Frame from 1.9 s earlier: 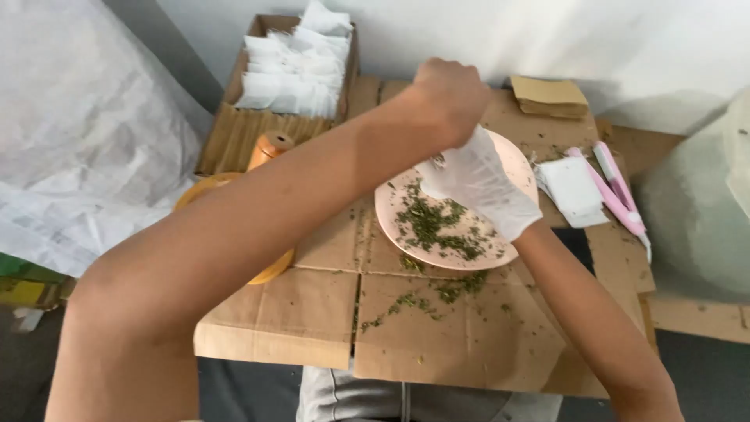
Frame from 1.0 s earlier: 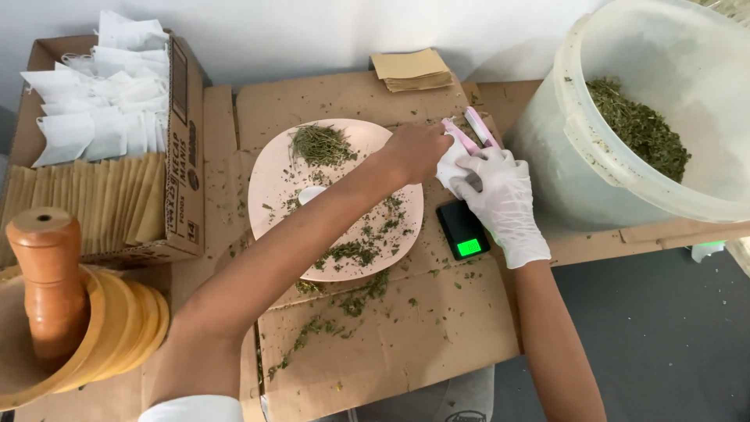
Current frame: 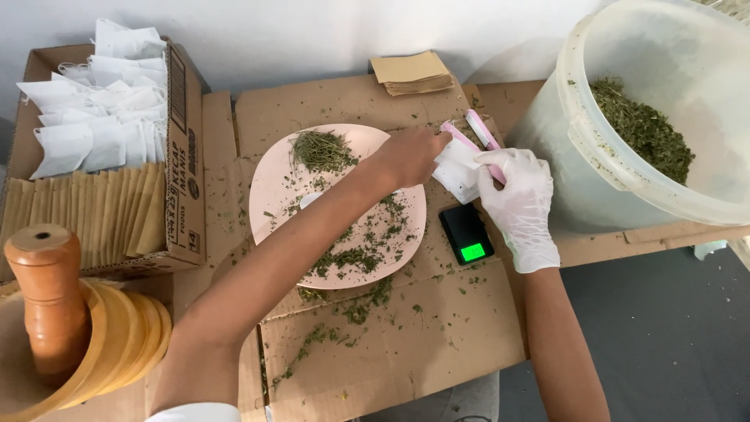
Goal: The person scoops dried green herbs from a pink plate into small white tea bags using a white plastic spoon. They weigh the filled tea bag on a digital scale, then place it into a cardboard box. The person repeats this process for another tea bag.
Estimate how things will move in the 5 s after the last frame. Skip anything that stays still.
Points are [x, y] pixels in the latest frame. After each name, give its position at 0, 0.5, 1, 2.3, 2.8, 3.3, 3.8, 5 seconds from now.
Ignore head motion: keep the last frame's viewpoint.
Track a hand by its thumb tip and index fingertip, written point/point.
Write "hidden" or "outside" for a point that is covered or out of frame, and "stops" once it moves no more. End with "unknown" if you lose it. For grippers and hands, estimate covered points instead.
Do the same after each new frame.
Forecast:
small white tea bag: [458, 164] [481, 143] [389, 178] [317, 197] [323, 198] [303, 205] [304, 221] [270, 195]
white plastic spoon: [312, 199] [312, 199] [312, 199] hidden hidden hidden hidden [345, 186]
left hand: [432, 162]/[446, 138] [470, 155]/[458, 144] [393, 171]/[358, 195] [309, 203]/[305, 204] [315, 208]/[308, 213] [313, 204]/[304, 186] [323, 242]/[320, 195] [291, 200]/[263, 179]
right hand: [485, 167]/[478, 164] [525, 152]/[522, 143] [392, 216]/[427, 166] [330, 203]/[329, 179] [332, 203]/[329, 200] [330, 205]/[324, 202] [318, 227]/[323, 223] [344, 195]/[348, 185]

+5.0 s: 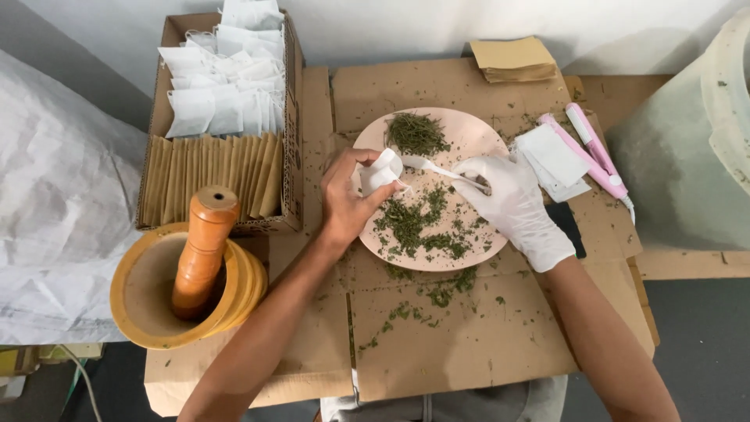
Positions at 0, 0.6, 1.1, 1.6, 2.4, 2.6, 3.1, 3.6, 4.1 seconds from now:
small white tea bag: [380, 173] [378, 173] [380, 180] [383, 187] [396, 188] [401, 192] [409, 192] [377, 166] [377, 167]
white plastic spoon: [441, 171] [436, 202] [475, 179] [450, 195] [468, 171] [465, 180] [454, 197] [475, 155] [460, 186]
left hand: [397, 181]/[376, 158] [396, 178]/[377, 159] [405, 191]/[384, 164] [409, 199]/[388, 173] [408, 196]/[398, 168] [415, 207]/[407, 171] [422, 210]/[418, 173] [393, 177]/[379, 150] [394, 171]/[380, 146]
right hand: [449, 181]/[455, 172] [451, 199]/[446, 192] [495, 160]/[498, 156] [456, 175]/[457, 182] [495, 152]/[491, 156] [486, 164]/[484, 170] [458, 196]/[470, 198] [507, 147]/[500, 150] [481, 161]/[472, 171]

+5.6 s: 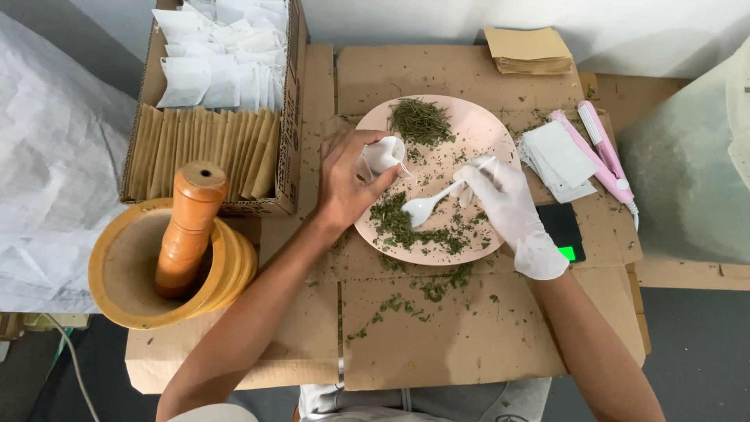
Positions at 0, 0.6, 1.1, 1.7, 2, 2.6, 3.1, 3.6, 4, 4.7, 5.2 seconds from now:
small white tea bag: [383, 156] [395, 167] [389, 168] [378, 150] [378, 149] [381, 157] [381, 155] [386, 158] [393, 166] [371, 148] [368, 145]
white plastic spoon: [443, 195] [488, 155] [449, 177] [439, 173] [442, 202] [470, 188] [464, 177] [473, 172] [472, 160] [455, 169] [457, 163]
left hand: [398, 167]/[383, 140] [409, 183]/[401, 146] [411, 180]/[401, 144] [393, 162]/[380, 127] [398, 161]/[381, 125] [404, 166]/[390, 130] [399, 169]/[386, 130] [404, 171]/[390, 134] [409, 184]/[401, 142] [393, 159]/[375, 122] [392, 154]/[369, 115]
right hand: [464, 172]/[453, 185] [530, 147]/[516, 152] [468, 188]/[462, 187] [470, 173]/[456, 172] [473, 178]/[458, 187] [494, 160]/[483, 170] [485, 160]/[476, 168] [504, 150]/[491, 159] [514, 160]/[496, 164] [487, 167]/[475, 171] [484, 162]/[474, 159]

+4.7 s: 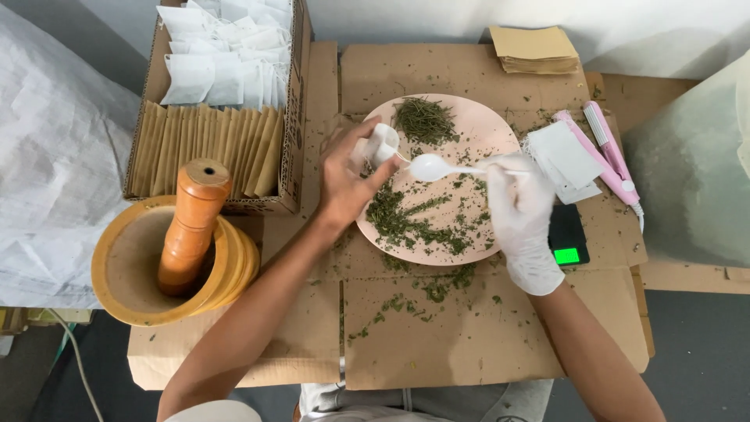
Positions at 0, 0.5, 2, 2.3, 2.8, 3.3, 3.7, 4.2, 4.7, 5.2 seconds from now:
small white tea bag: [375, 148] [371, 145] [393, 163] [394, 166] [392, 161] [371, 146] stops
white plastic spoon: [459, 170] [462, 164] [492, 157] [473, 164] [475, 159] [430, 206] [448, 175] [472, 171] [497, 179] [453, 170]
left hand: [397, 159]/[380, 121] [395, 154]/[373, 114] [412, 180]/[401, 137] [416, 183]/[403, 140] [410, 177]/[398, 132] [398, 158]/[373, 114] [398, 156]/[372, 115] [399, 158]/[375, 116] stops
right hand: [491, 167]/[480, 172] [489, 162]/[479, 160] [535, 151]/[517, 155] [513, 165]/[498, 166] [499, 164]/[487, 162] [463, 193]/[450, 198] [479, 177]/[467, 174] [499, 167]/[488, 163] [527, 156]/[515, 170] [480, 178]/[470, 175]

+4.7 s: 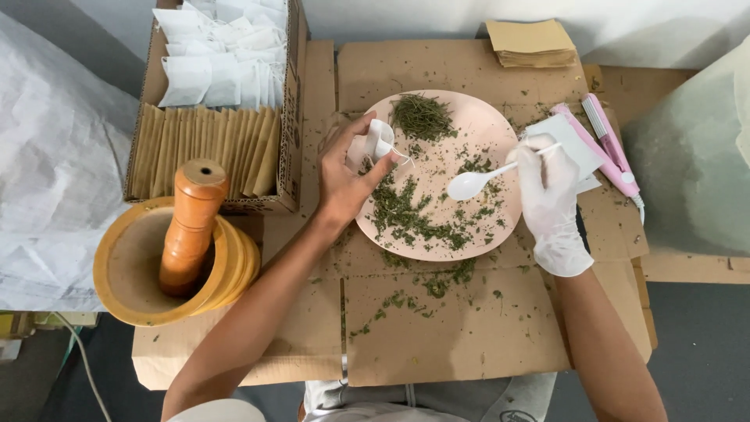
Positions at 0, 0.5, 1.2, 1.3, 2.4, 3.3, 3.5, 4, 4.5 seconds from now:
small white tea bag: [371, 143] [371, 145] [374, 146] [374, 146] [385, 156] stops
white plastic spoon: [495, 172] [450, 165] [456, 165] [442, 186] [478, 151] [504, 148] [515, 150] [488, 212] [472, 228]
left hand: [397, 158]/[373, 115] [396, 157]/[373, 117] [399, 157]/[375, 117] [399, 158]/[375, 116] [408, 171]/[390, 126] stops
right hand: [525, 149]/[512, 163] [477, 172]/[468, 170] [489, 167]/[475, 165] [479, 179]/[465, 184] [517, 146]/[514, 146] [535, 152]/[522, 148] [563, 162]/[542, 156] [515, 234]/[505, 228] [493, 258]/[487, 245]

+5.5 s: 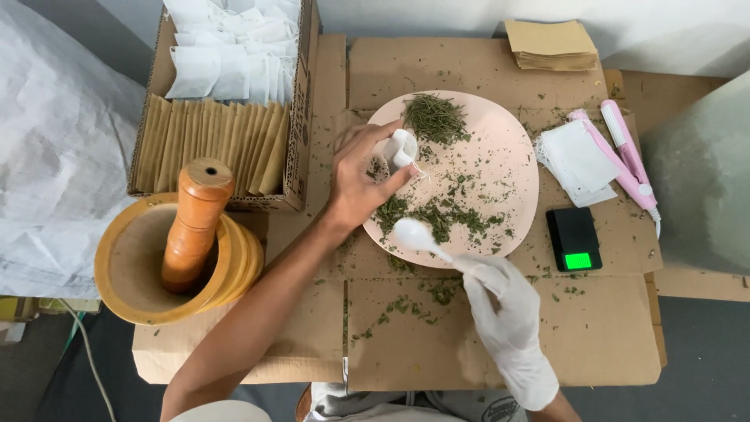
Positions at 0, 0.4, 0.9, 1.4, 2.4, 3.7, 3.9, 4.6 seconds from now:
small white tea bag: [395, 152] [385, 143] [377, 136] [372, 134] [373, 137] [389, 149] stops
white plastic spoon: [438, 251] [437, 244] [465, 179] [424, 172] [436, 182] [500, 181] [509, 184] [535, 186]
left hand: [415, 167]/[395, 124] [406, 157]/[383, 115] [398, 147]/[373, 107] [392, 146]/[366, 106] [397, 146]/[370, 106] [413, 160]/[393, 118] stops
right hand: [467, 275]/[459, 260] [458, 267]/[452, 251] [486, 197]/[484, 189] [457, 155]/[441, 153] [466, 161]/[452, 161] [533, 181]/[525, 184] [542, 186]/[532, 189] [560, 191]/[577, 178]

